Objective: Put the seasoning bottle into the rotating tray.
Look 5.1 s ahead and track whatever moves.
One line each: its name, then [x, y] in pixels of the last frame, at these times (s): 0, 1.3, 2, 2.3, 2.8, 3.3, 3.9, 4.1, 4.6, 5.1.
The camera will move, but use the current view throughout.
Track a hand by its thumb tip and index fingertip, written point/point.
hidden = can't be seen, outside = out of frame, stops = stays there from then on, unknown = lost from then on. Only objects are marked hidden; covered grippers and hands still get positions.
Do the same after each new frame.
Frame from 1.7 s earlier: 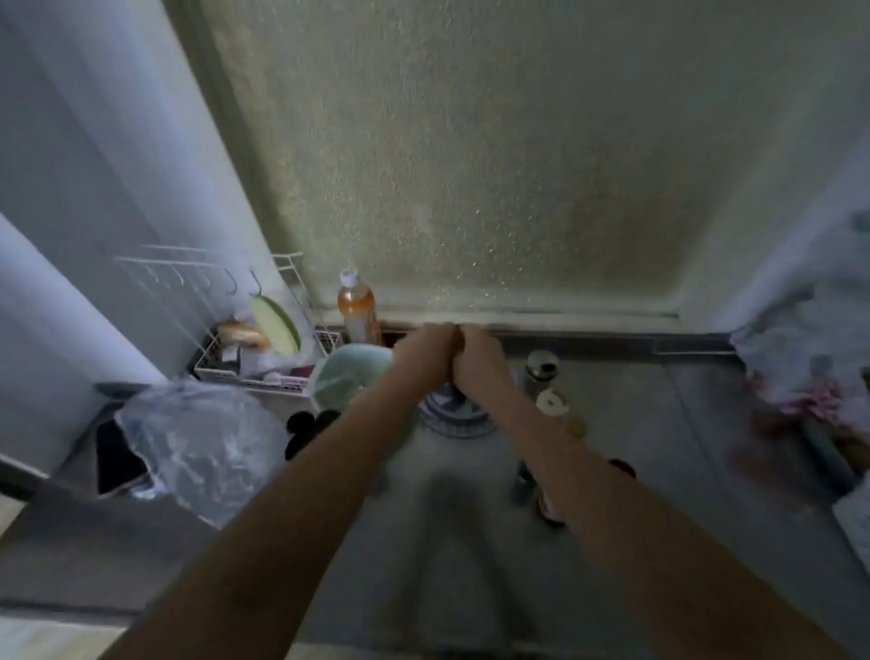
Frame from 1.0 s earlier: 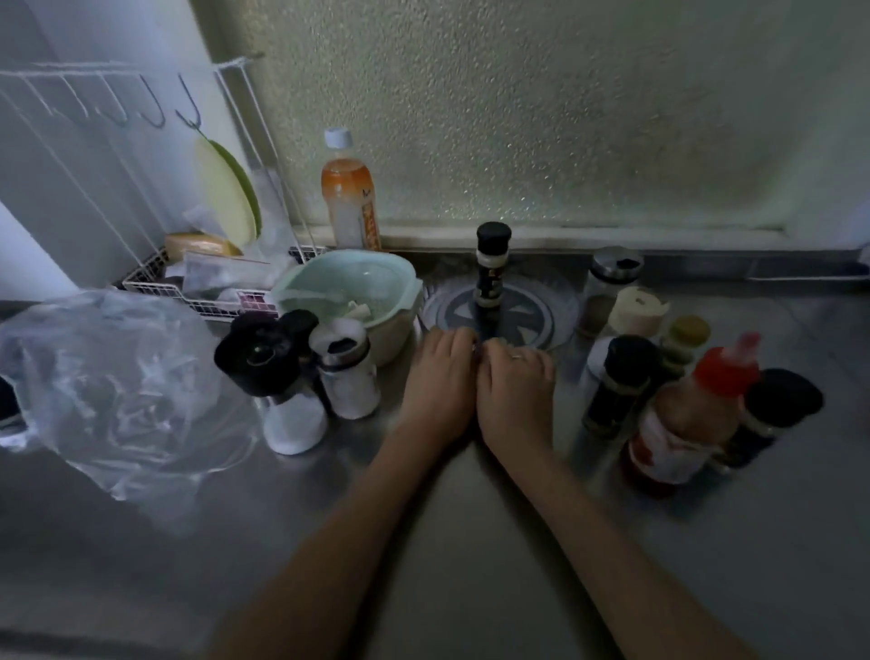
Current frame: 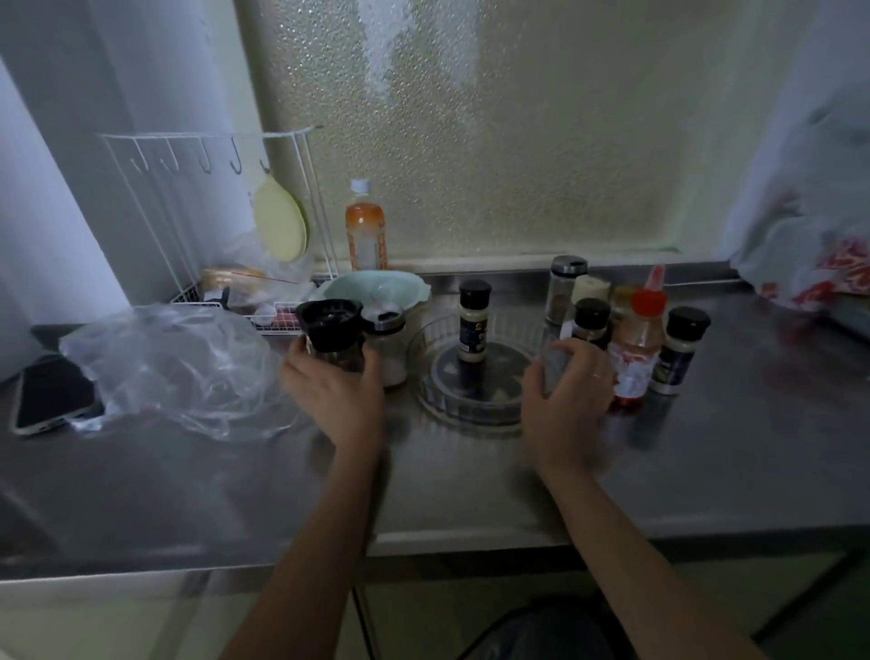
clear rotating tray: [474, 373] [474, 373] [474, 373] [474, 373] [474, 373] [515, 369] [509, 375] [507, 377] [496, 382] [491, 386]
black-topped glass salt grinder: [334, 348] [479, 273] stops
steel-lidded jar of white seasoning: [387, 347] [386, 336] [382, 330] [410, 323] [448, 340] [437, 311] stops
red-capped sauce squeeze bottle: [636, 347] [636, 334] [550, 335] [516, 348] [456, 342] stops
black-capped brown spice bottle: [589, 331] [589, 331] [589, 331] [589, 331] [594, 333] [602, 319] [525, 328] stops
black-capped pale spice bottle: [677, 351] [677, 351] [677, 351] [677, 351] [677, 351] [677, 351] [681, 343] [690, 325] [540, 339] [529, 321]
left hand: [367, 350]/[312, 344] [395, 341]/[363, 337] [404, 339]/[363, 344] [433, 333]/[384, 323] [464, 357]/[421, 340] [451, 355]/[412, 335] [414, 361]/[408, 346] [405, 366]/[402, 350] [407, 361]/[405, 348] [381, 347]/[337, 336]
right hand: [538, 360]/[554, 350] [600, 351]/[660, 340] [522, 355]/[550, 331] [488, 385]/[520, 360] [592, 333]/[619, 329] [565, 326]/[581, 321] [651, 342]/[706, 335] [649, 325]/[688, 319] [538, 336]/[538, 322] [607, 320]/[626, 316]

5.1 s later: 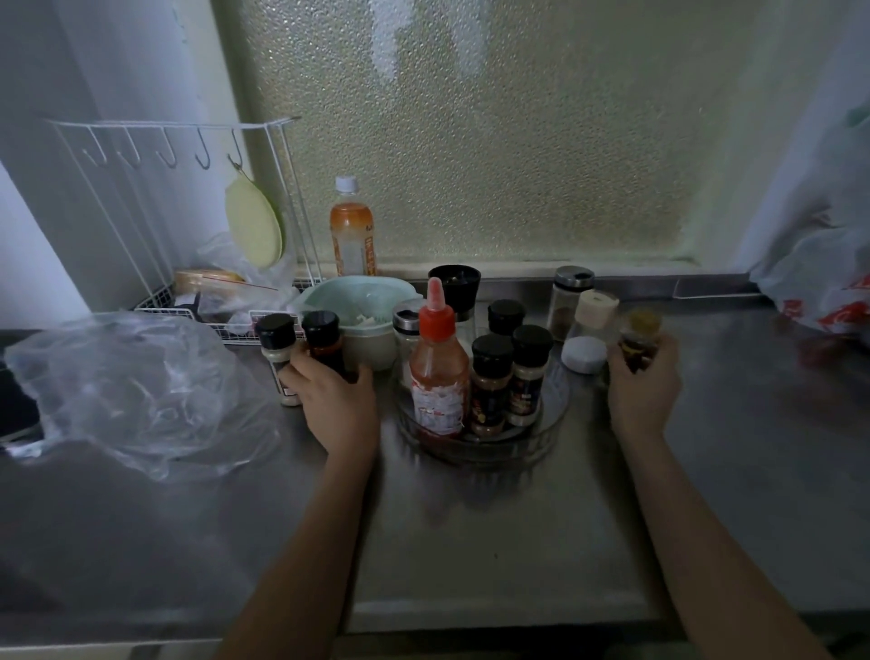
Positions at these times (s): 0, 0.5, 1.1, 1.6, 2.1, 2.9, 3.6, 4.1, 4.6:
black-capped brown spice bottle: [489, 385] [489, 385] [489, 385] [489, 385] [489, 385] [479, 344] [474, 326] [452, 325] [463, 323]
small yellow-capped bottle: [638, 343] [559, 352] [505, 401] stops
black-capped orange spice bottle: [325, 347] [370, 336] [394, 329] [436, 301] stops
black-capped pale spice bottle: [281, 358] [281, 358] [281, 358] [287, 351] [395, 333] [420, 367] stops
cream-lidded salt shaker: [590, 332] [590, 332] [590, 332] [588, 329] [603, 313] [543, 357] [554, 334] stops
left hand: [361, 367]/[312, 354] [396, 343]/[382, 345] [385, 362]/[405, 349] [319, 352]/[282, 354] [427, 344]/[398, 330] [442, 376]/[413, 349] [438, 369]/[411, 356] stops
right hand: [614, 342]/[636, 338] [548, 355]/[548, 349] [576, 356]/[566, 350] [585, 323]/[634, 300] [582, 321]/[605, 309] [556, 325]/[554, 316] [460, 327]/[474, 306] [446, 332]/[449, 303] [583, 256]/[607, 229]

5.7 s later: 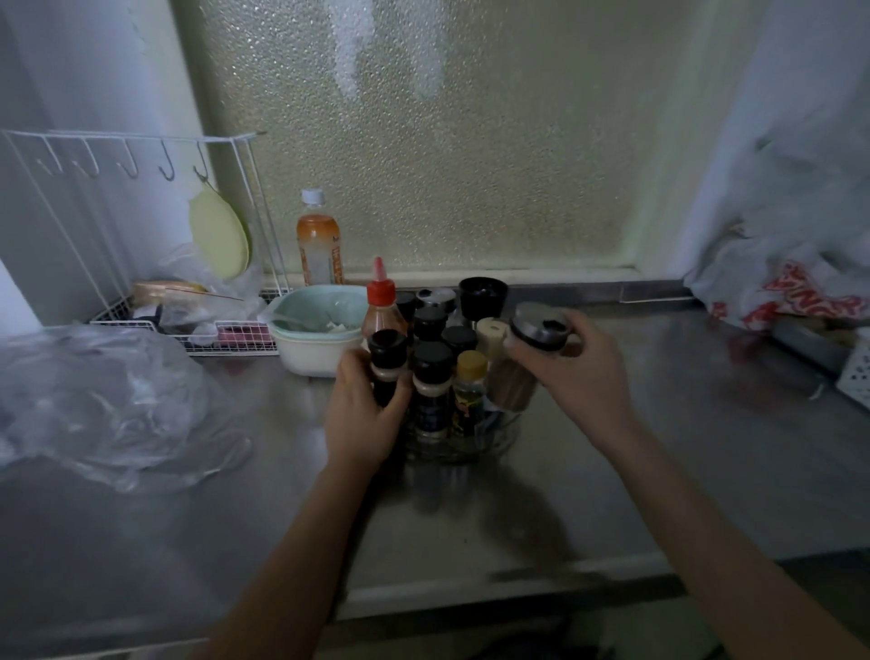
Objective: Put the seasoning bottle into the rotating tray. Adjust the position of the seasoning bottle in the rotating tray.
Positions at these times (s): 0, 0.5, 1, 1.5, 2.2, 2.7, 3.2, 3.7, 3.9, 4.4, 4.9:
black-topped glass salt grinder: [483, 302] [483, 302] [464, 297] [470, 298] [479, 242] [416, 213] [436, 222] [509, 238] [578, 258] [570, 314] [560, 332]
black-capped pale spice bottle: [387, 370] [391, 375] [402, 379] [423, 376] stops
cream-lidded salt shaker: [491, 346] [491, 346] [491, 346] [491, 346] [491, 346] [491, 346] [491, 346] [491, 346] [491, 346] [516, 348] [478, 314]
steel-lidded jar of brown seasoning: [526, 357] [500, 382] [503, 377] [504, 383] [558, 304] [482, 294] [475, 306] [452, 312] stops
left hand: [408, 374]/[378, 369] [405, 372]/[380, 357] [374, 354]/[359, 338] [472, 230]/[464, 200] [504, 208]/[480, 208] [438, 158]/[424, 152] [463, 167]/[445, 158] [518, 151]/[496, 149] [511, 256]/[505, 247] [514, 330]/[500, 325] [373, 287]/[390, 268]
right hand: [508, 341]/[530, 317] [476, 373]/[508, 338] [458, 293]/[474, 253] [489, 329]/[520, 304] [555, 262]/[592, 236] [463, 266]/[487, 255] [458, 302]/[468, 274] [480, 260]/[503, 233] [548, 273]/[573, 241] [540, 328]/[562, 288] [530, 351]/[550, 311]

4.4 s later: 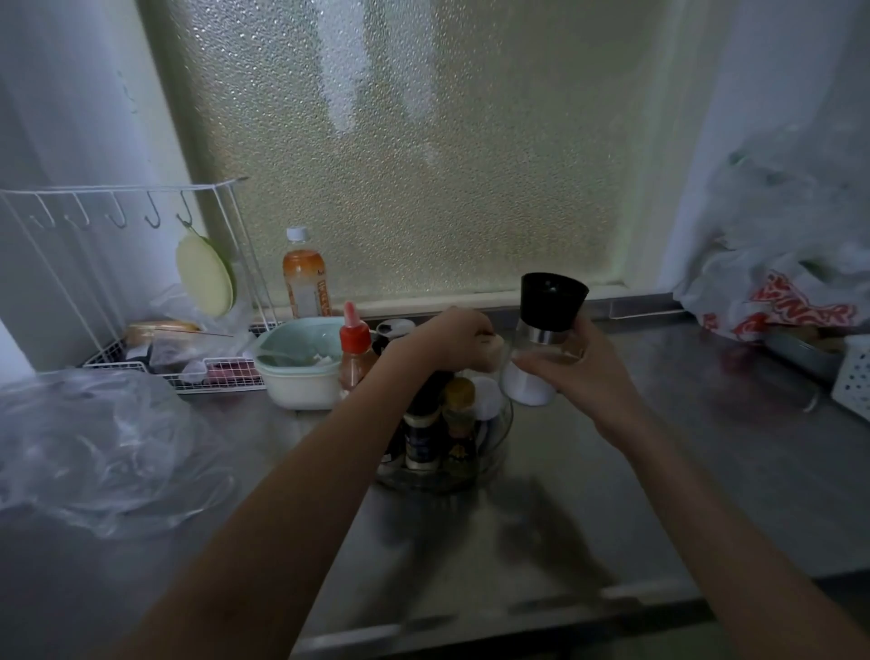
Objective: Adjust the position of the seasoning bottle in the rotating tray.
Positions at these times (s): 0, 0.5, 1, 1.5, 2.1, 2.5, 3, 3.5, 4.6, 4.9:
black-topped glass salt grinder: [542, 339] [532, 358] [489, 289] [350, 288] [338, 309] [366, 307] [354, 359] [349, 381] [325, 363] [325, 363]
red-capped sauce squeeze bottle: [356, 361] [356, 361] [356, 361] [356, 361] [395, 416] [378, 407] [300, 403] [325, 409] [338, 392] [351, 387]
black-capped orange spice bottle: hidden hidden [359, 369] [314, 386] [339, 396] [305, 396] [237, 409] [260, 412] [282, 359] [306, 349]
cream-lidded salt shaker: [485, 377] [437, 349] stops
left hand: [493, 355]/[480, 350] [342, 324]/[356, 305] [368, 385]/[367, 355] [352, 362]/[319, 356] [394, 389]/[346, 377] [359, 385]/[321, 358] [246, 359]/[275, 358] [268, 368]/[292, 358] [331, 345]/[298, 343] [353, 344]/[318, 337]
right hand: [514, 354]/[535, 314] [506, 378]/[526, 335] [475, 302]/[509, 252] [338, 291]/[374, 250] [335, 290]/[370, 255] [362, 285]/[394, 253] [341, 345]/[370, 297] [348, 387]/[369, 338] [433, 490]/[428, 468] [437, 478]/[435, 473]

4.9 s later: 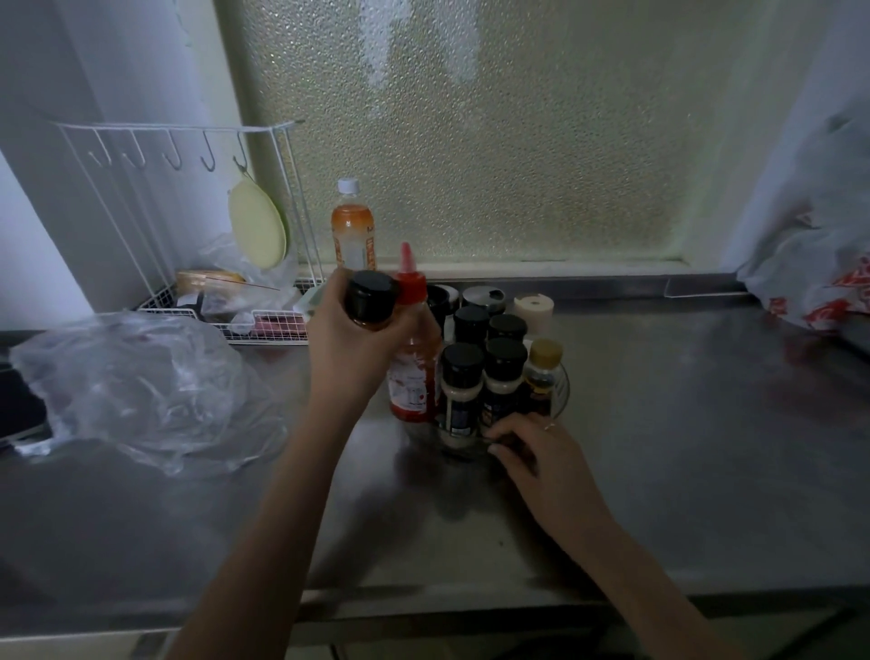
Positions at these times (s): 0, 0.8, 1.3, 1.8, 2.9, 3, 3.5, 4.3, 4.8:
red-capped sauce squeeze bottle: [412, 347] [438, 347] [461, 357] [434, 360] [414, 331] stops
small yellow-capped bottle: [541, 380] [541, 380] [541, 380] [541, 380] [541, 380] [541, 380] [541, 380] [541, 380] [508, 395]
black-capped orange spice bottle: [370, 305] [402, 299] [392, 374] [388, 389] [443, 361] [461, 353] [526, 283] [509, 314] [506, 325]
black-capped pale spice bottle: [459, 393] [459, 393] [459, 393] [459, 393] hidden hidden [422, 368] [431, 375] [435, 378]
left hand: [420, 302]/[385, 293] [442, 300]/[410, 287] [440, 384]/[408, 362] [426, 402]/[401, 379] [462, 376]/[425, 335] [482, 374]/[451, 320] [424, 393]/[404, 375] [449, 398]/[426, 387] [449, 397]/[422, 380]
right hand: [491, 445]/[489, 441] [465, 448]/[476, 441] [489, 303]/[518, 291] [414, 309]/[436, 298] [438, 391]/[440, 319] [448, 376]/[456, 314] [516, 262]/[547, 230] [501, 329]/[494, 293] [493, 387]/[492, 352]

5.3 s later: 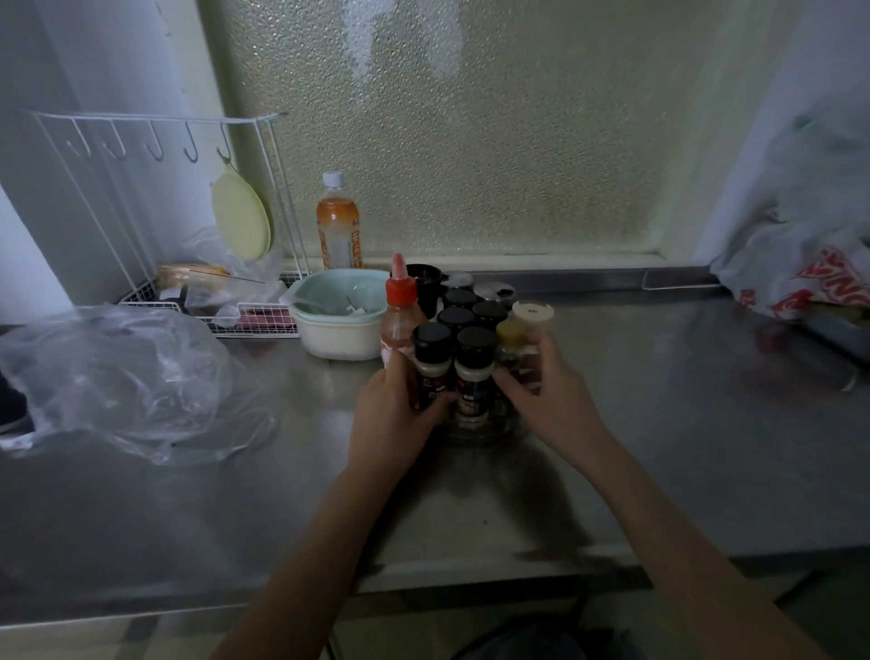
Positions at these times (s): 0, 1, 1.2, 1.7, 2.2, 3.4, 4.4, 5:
small yellow-capped bottle: [511, 357] [556, 353] [511, 357] [508, 357] [506, 353] [506, 353] [507, 363] [515, 365]
left hand: [451, 390]/[418, 358] [445, 385]/[413, 386] [444, 387]/[414, 390] [464, 390]/[418, 377] [454, 386]/[413, 373] [447, 394]/[420, 364] [441, 386]/[411, 395] [469, 385]/[419, 365]
right hand: [490, 371]/[508, 335] [526, 340]/[535, 330] [496, 360]/[524, 321] [493, 377]/[522, 368] [466, 393]/[494, 399] [484, 308]/[497, 289] [492, 370]/[526, 302] [537, 341]/[559, 306]

